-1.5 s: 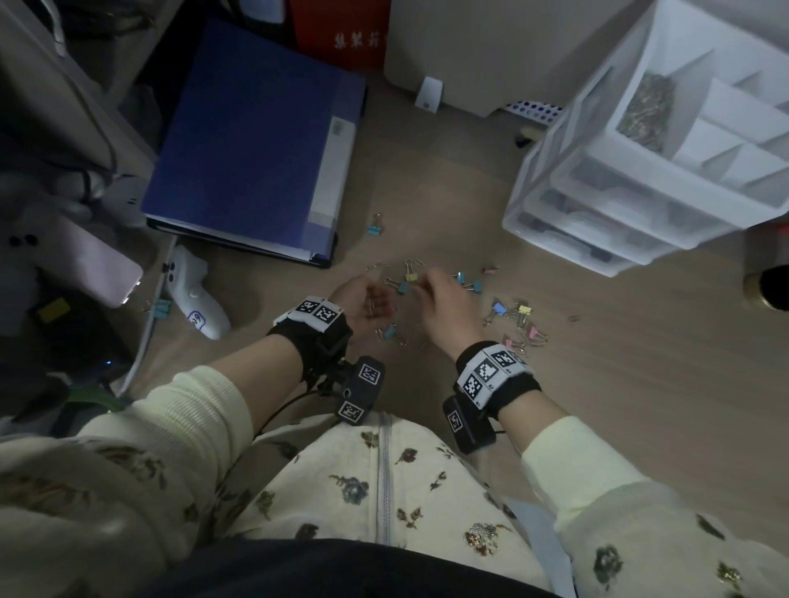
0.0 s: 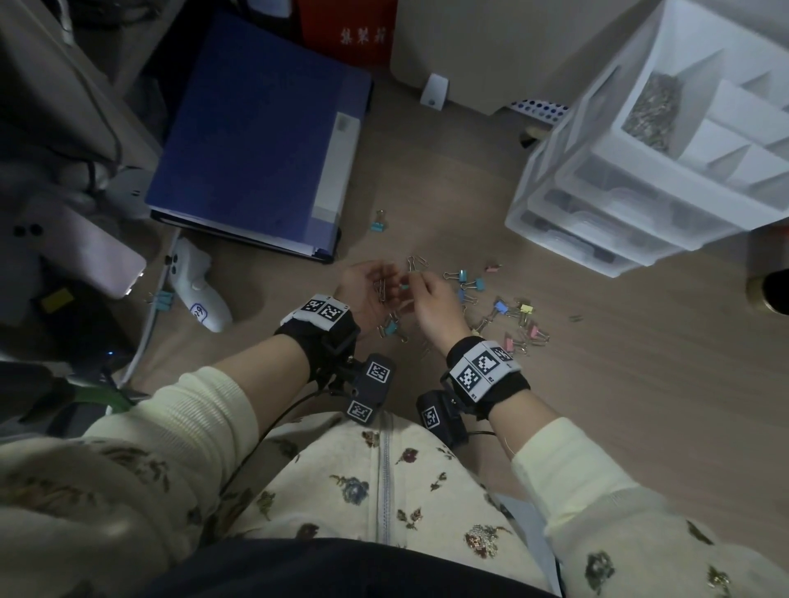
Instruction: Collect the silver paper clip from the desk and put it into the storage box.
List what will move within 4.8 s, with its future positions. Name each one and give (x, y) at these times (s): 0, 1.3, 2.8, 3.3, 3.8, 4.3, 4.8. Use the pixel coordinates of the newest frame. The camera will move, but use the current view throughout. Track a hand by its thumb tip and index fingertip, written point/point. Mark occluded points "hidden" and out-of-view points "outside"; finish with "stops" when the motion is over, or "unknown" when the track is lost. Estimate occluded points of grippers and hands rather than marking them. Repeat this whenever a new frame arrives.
bunch of silver paper clips: (382, 289) (337, 274) hidden hidden hidden hidden (353, 287)
left hand: (384, 262)/(398, 271) (344, 259)/(351, 263) (376, 274)/(381, 275) (370, 272)/(372, 278) (367, 268)/(372, 277) (359, 265)/(367, 276) (361, 265)/(369, 275)
right hand: (410, 273)/(397, 287) (393, 266)/(385, 260) (371, 290)/(359, 279) (407, 268)/(427, 269) (397, 270)/(394, 274) (425, 261)/(427, 258) (434, 276)/(435, 271)

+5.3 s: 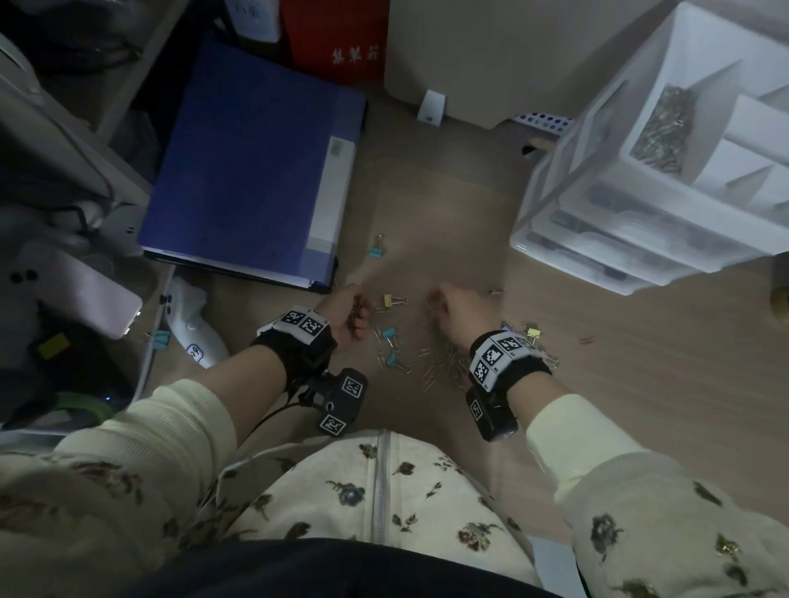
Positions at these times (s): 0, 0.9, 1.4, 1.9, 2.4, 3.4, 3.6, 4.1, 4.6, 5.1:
bunch of silver paper clips: (354, 317) (376, 311) (369, 315) (369, 315) (383, 315) (384, 318) (383, 319) (382, 318) (399, 320) (390, 324)
left hand: (361, 291)/(370, 304) (384, 292)/(398, 299) (377, 301)/(384, 307) (379, 301)/(385, 307) (392, 296)/(403, 304) (388, 296)/(399, 307) (387, 295)/(399, 307) (387, 295)/(400, 308) (408, 303)/(420, 310) (406, 300)/(409, 311)
right hand: (438, 313)/(430, 300) (388, 309)/(385, 301) (436, 344)/(433, 322) (445, 342)/(432, 330) (450, 298)/(449, 301) (437, 374)/(434, 344) (439, 366)/(440, 352) (453, 367)/(436, 355) (430, 315)/(428, 316) (440, 314)/(430, 305)

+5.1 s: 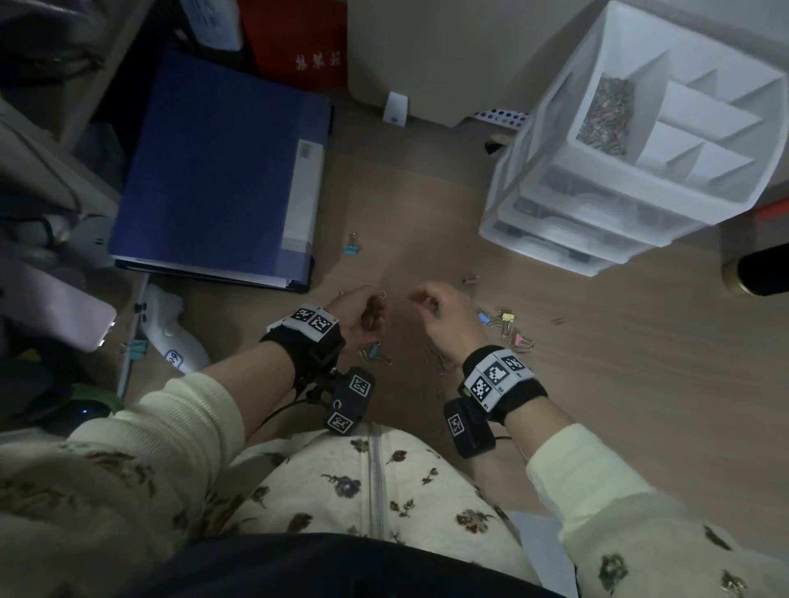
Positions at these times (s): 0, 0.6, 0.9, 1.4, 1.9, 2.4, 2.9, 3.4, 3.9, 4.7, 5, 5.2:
bunch of silver paper clips: (369, 317) (367, 314) (371, 313) (350, 309) (345, 306) (340, 307) (342, 308) (344, 311) (367, 309) (334, 313) (324, 316) (327, 315)
teal binder clip: (374, 350) (374, 350) (374, 350) (374, 350) (372, 339) (370, 329) (403, 322) stops
left hand: (383, 293)/(387, 303) (376, 293)/(384, 300) (381, 296)/(394, 302) (359, 286)/(357, 292) (355, 286)/(355, 293) (348, 285)/(348, 291) (347, 286)/(349, 293) (355, 295)/(358, 299) (382, 282)/(399, 289) (339, 298)/(353, 298) (331, 301)/(344, 301) (332, 301)/(345, 300)
right hand: (416, 304)/(407, 296) (432, 348)/(418, 336) (410, 305)/(411, 307) (393, 324)/(390, 318) (380, 347)/(386, 334) (371, 335)/(369, 312) (406, 308)/(406, 307) (397, 299)/(390, 297) (378, 282)/(370, 278) (361, 353)/(360, 314) (352, 349)/(356, 321) (376, 383)/(377, 359)

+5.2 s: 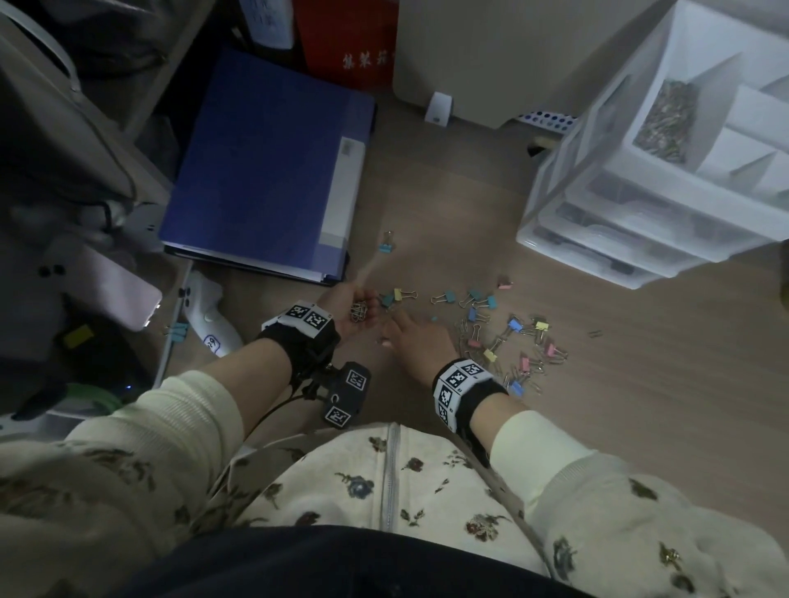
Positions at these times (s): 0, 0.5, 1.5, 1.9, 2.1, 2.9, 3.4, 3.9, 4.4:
bunch of silver paper clips: (359, 311) (359, 310) (357, 310) (358, 311) (363, 313) (358, 320) (374, 325) (394, 325) (402, 323)
left hand: (365, 297)/(378, 297) (365, 291)/(379, 296) (364, 284)/(370, 296) (369, 288)/(374, 299) (372, 292)/(381, 300) (371, 299)/(376, 308) (386, 308)/(392, 314) (404, 303)/(410, 317) (408, 301)/(418, 313)
right hand: (402, 382)/(404, 359) (420, 329)/(415, 310) (405, 317)/(393, 306) (412, 334)/(408, 320) (420, 325)/(411, 304) (413, 354)/(405, 344) (429, 335)/(420, 323) (463, 321)/(456, 310) (457, 335)/(462, 312)

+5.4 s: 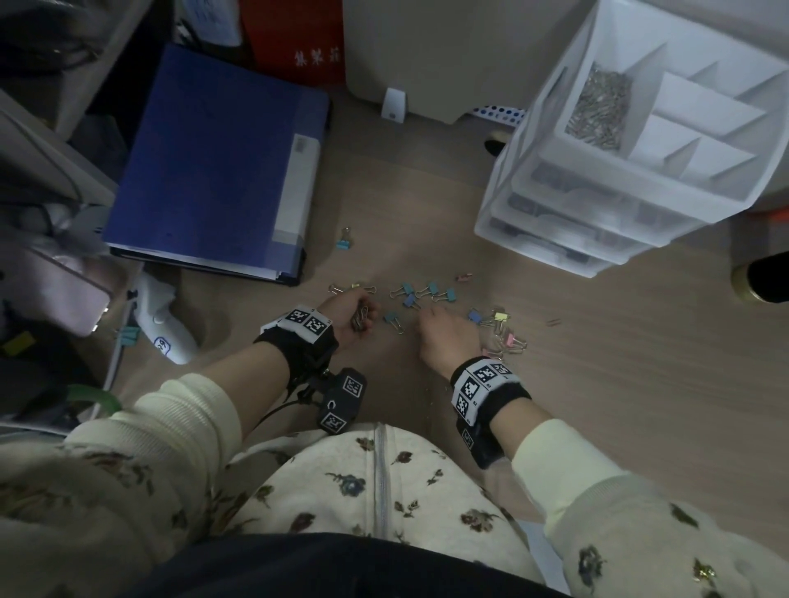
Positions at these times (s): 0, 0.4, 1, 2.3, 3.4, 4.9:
bunch of silver paper clips: (361, 317) (376, 318) (379, 335) (363, 325) (364, 318) (375, 322)
left hand: (369, 296)/(376, 305) (389, 296)/(400, 299) (400, 302)/(410, 311) (377, 304)/(374, 315) (374, 293)/(377, 308) (386, 302)/(392, 312)
right hand: (428, 336)/(424, 318) (387, 301)/(392, 305) (384, 317)/(380, 314) (466, 337)/(468, 334) (458, 357)/(447, 340) (435, 356)/(440, 356)

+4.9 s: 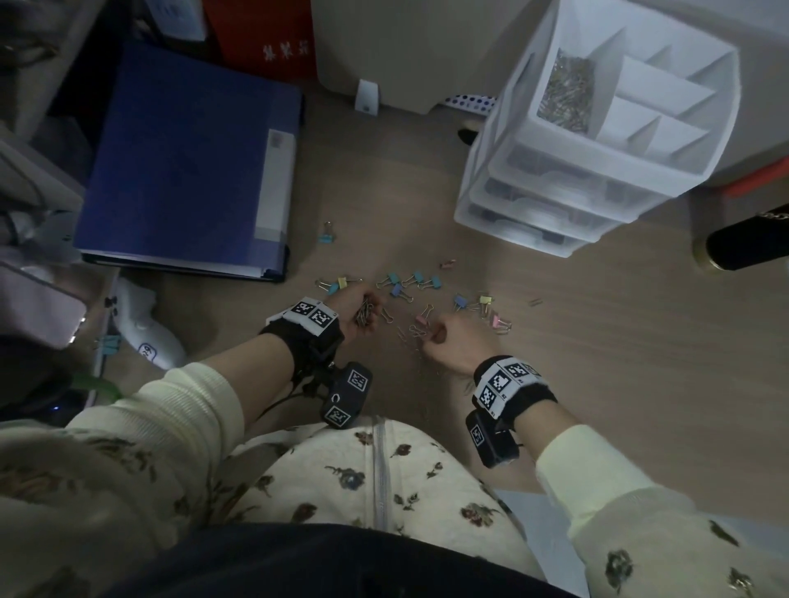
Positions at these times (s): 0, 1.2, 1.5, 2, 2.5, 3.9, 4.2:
bunch of silver paper clips: (365, 313) (359, 312) (359, 312) (358, 310) (358, 311) (358, 334) (351, 336)
left hand: (375, 292)/(382, 302) (365, 287)/(374, 300) (367, 289)/(376, 300) (365, 286)/(376, 299) (366, 289)/(375, 300) (368, 314)/(373, 324) (361, 317)/(368, 326)
right hand: (426, 343)/(430, 342) (429, 319)/(429, 311) (424, 326)/(435, 321) (443, 311)/(453, 312) (411, 335)/(397, 325) (409, 366)/(406, 333) (407, 359)/(422, 333)

